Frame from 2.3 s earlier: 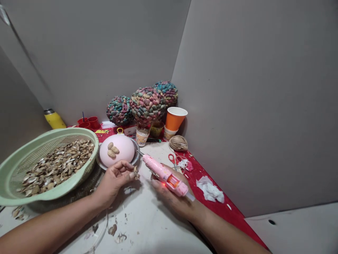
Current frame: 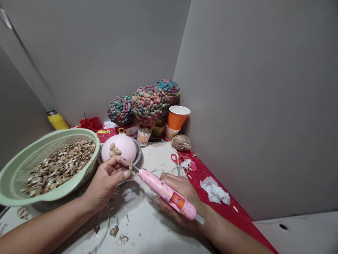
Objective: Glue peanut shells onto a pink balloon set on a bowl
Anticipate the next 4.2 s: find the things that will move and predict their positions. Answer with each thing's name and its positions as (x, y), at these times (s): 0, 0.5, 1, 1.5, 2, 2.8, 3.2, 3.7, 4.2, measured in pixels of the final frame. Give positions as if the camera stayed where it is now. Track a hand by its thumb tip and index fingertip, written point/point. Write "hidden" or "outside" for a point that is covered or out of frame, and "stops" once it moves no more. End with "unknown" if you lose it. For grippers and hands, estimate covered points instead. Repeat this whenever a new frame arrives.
peanut shell half: (131, 168) (132, 169) (132, 169) (131, 168) (130, 166) (128, 164) stops
left hand: (132, 172)/(128, 167) (132, 172)/(126, 167) (130, 171)/(123, 165) (129, 170)/(120, 162) (127, 169)/(120, 160) (125, 167)/(117, 156) stops

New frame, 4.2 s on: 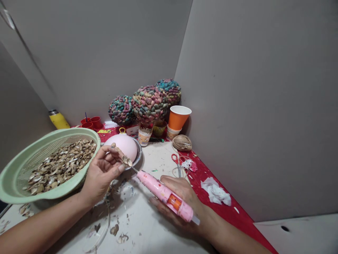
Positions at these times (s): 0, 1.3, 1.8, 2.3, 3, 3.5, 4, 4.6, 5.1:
pink hot glue gun: (164, 195) (164, 196) (164, 196) (165, 191) (163, 164) (167, 172) stops
peanut shell half: (127, 161) (133, 167) (130, 164) (120, 156) (78, 142) (73, 137) (79, 138) (92, 138) (111, 148)
left hand: (124, 165)/(115, 154) (131, 172)/(123, 160) (128, 168)/(120, 158) (117, 160)/(109, 148) (66, 149)/(52, 138) (59, 143)/(46, 131) (70, 142)/(59, 131) (88, 143)/(83, 133) (107, 146)/(111, 148)
right hand: (152, 198)/(167, 206) (151, 198)/(166, 205) (153, 199)/(168, 206) (155, 193)/(168, 199) (161, 174)/(168, 169) (132, 166)/(131, 136) (120, 166)/(114, 130) (122, 164)/(108, 136) (120, 161)/(111, 137)

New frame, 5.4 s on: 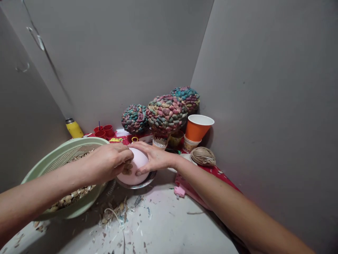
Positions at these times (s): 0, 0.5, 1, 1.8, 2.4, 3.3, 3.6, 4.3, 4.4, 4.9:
pink hot glue gun: (187, 190) (187, 190) (187, 190) (187, 190) (187, 190) (187, 190) (187, 190) (187, 190) (187, 190) (182, 184)
left hand: (125, 161)/(127, 166) (126, 163)/(128, 168) (126, 163)/(130, 169) (126, 158)/(132, 149) (124, 166)/(132, 151) (126, 173)/(131, 150) (128, 159)/(133, 150) (123, 160)/(126, 139) (129, 198)/(135, 162) outside
right hand: (136, 176)/(126, 147) (137, 177)/(128, 146) (136, 177)/(126, 146) (138, 165)/(133, 147) (131, 163)/(129, 167) (136, 161)/(131, 158) (136, 176)/(130, 153) (168, 169)/(164, 157) (180, 177)/(176, 168) (189, 196)/(186, 186)

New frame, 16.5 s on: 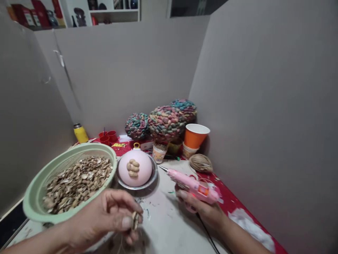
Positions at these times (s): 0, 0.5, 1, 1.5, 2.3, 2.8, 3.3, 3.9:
pink hot glue gun: (193, 186) (197, 181) (194, 185) (189, 188) (193, 194) (194, 187) (194, 186) (199, 186)
peanut shell half: (135, 220) (169, 188) (171, 189) (171, 192) (173, 198) (168, 194) (167, 192) (166, 191)
left hand: (133, 216)/(139, 207) (171, 187)/(167, 181) (172, 192)/(166, 184) (173, 199)/(167, 190) (173, 201)/(170, 192) (172, 197)/(165, 190) (169, 197)/(165, 190) (168, 194)/(161, 187)
right hand: (179, 192)/(179, 196) (185, 188)/(186, 195) (181, 188)/(179, 199) (175, 190)/(175, 201) (177, 194)/(183, 203) (179, 189)/(180, 200) (179, 189)/(174, 194) (186, 190)/(183, 193)

